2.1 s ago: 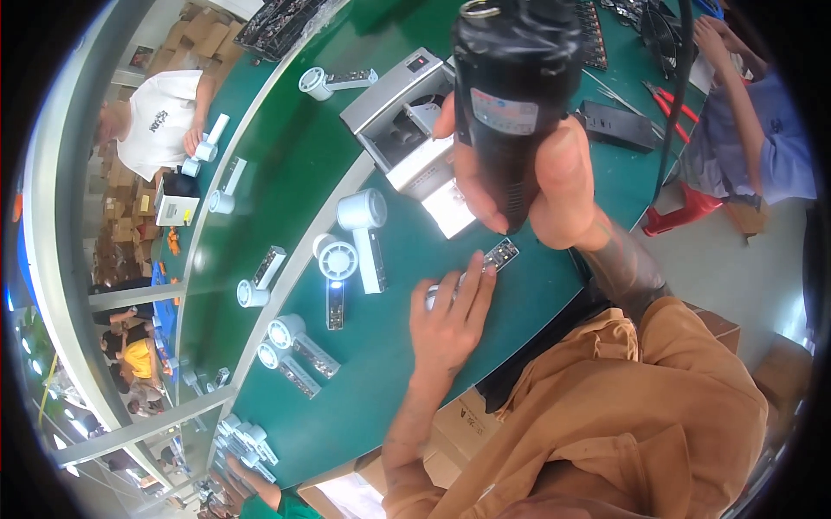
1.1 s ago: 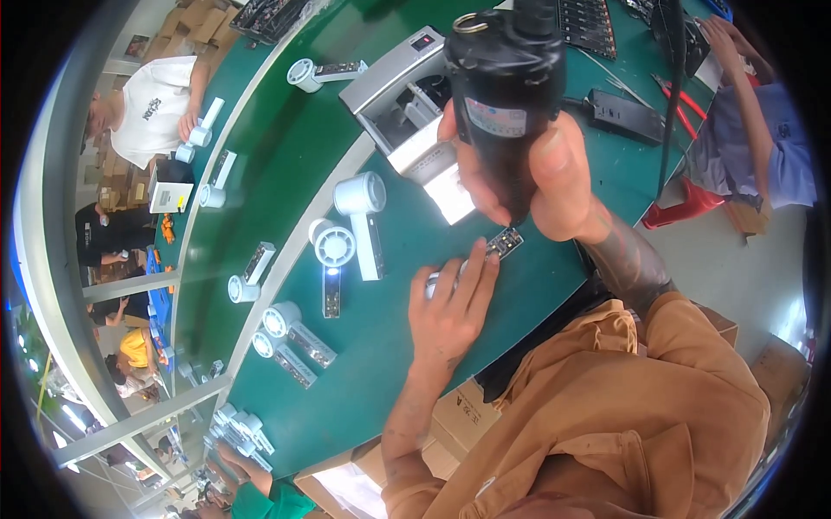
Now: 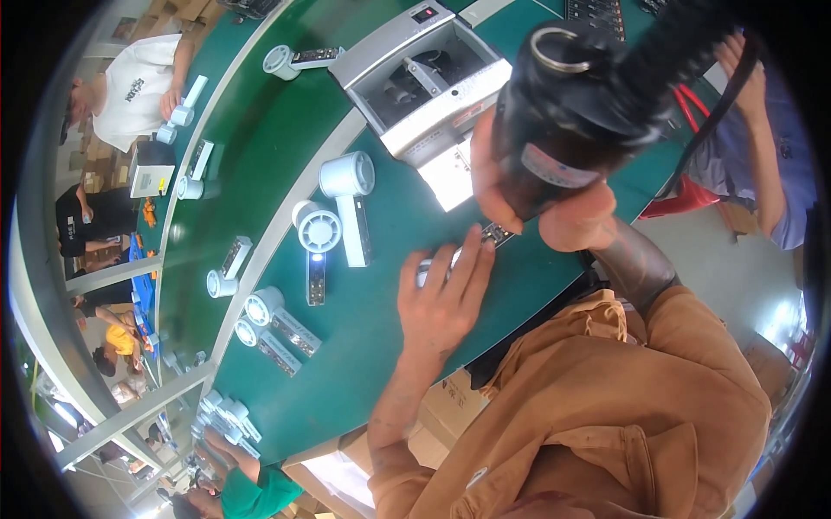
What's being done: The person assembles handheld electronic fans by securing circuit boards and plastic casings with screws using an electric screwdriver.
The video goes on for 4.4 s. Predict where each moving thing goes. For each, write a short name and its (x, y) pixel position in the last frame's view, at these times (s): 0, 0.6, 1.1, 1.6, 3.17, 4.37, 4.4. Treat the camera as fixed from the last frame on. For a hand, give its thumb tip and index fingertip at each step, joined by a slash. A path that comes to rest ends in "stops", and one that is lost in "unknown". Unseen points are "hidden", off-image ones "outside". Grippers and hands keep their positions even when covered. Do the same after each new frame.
black electric screwdriver: (561, 136) (650, 74) (571, 98) (595, 127) (617, 149) (559, 57) (523, 42)
right hand: (625, 218)/(465, 136) (786, 159)/(496, 19) (657, 137)/(473, 91) (676, 176)/(502, 108) (703, 208)/(522, 120) (738, 114)/(453, 15) (652, 58)/(421, 18)

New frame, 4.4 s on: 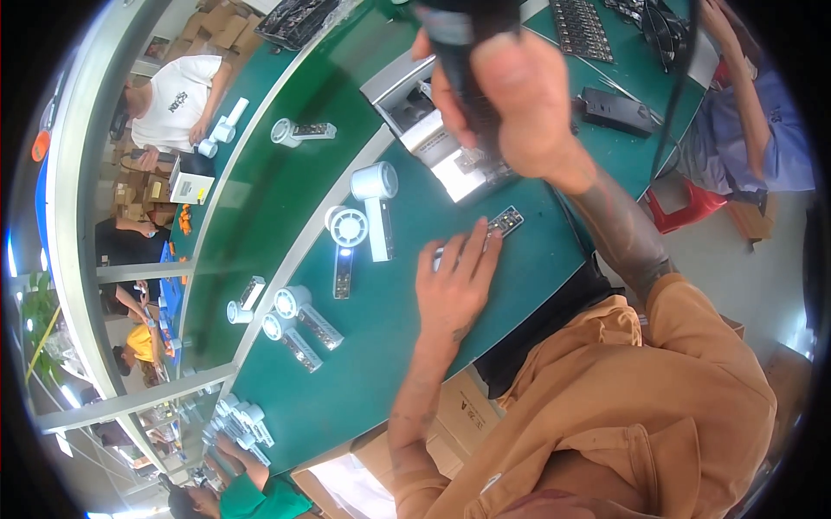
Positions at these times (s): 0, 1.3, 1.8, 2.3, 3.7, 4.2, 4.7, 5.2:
black electric screwdriver: (470, 54) (400, 160) (388, 197) (430, 149) (484, 83) (425, 179) (427, 173) (432, 198)
light blue handheld fan with exposed circuit board: (482, 237) (470, 262) (464, 280) (468, 266) (479, 249) (464, 277) (464, 277) (460, 284)
left hand: (485, 256)/(490, 234) (477, 269)/(455, 248) (477, 274)/(461, 245) (475, 266)/(461, 241) (474, 264)/(458, 236) (478, 268)/(462, 254) stops
right hand: (509, 36)/(419, 50) (398, 179)/(387, 190) (397, 261)/(375, 219) (434, 196)/(403, 195) (509, 73)/(428, 112) (424, 223)/(385, 207) (419, 216)/(395, 218) (427, 250)/(385, 214)

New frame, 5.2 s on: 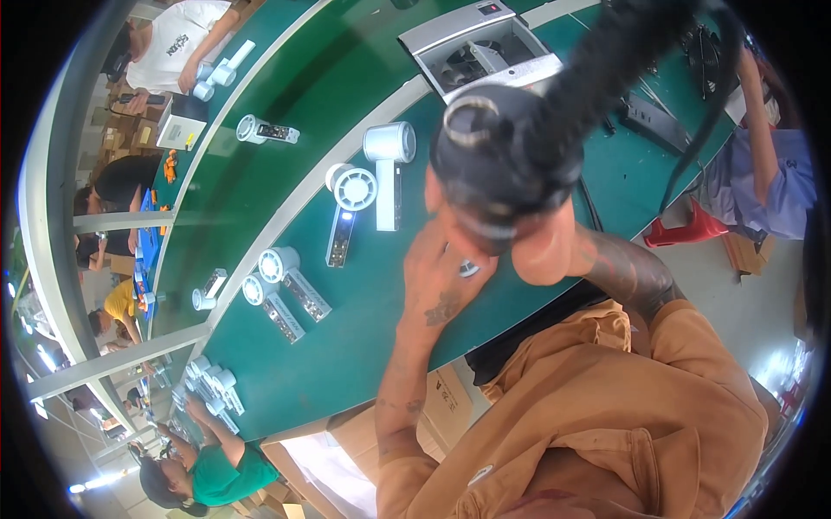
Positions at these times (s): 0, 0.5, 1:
black electric screwdriver: (500, 169) (471, 304) (497, 90)
light blue handheld fan with exposed circuit board: (471, 266) (547, 210) (493, 235)
left hand: (491, 254)/(478, 237) (496, 250)/(484, 228) (493, 248)/(481, 214)
right hand: (494, 232)/(428, 176) (451, 351)/(420, 255) (501, 115)/(436, 91)

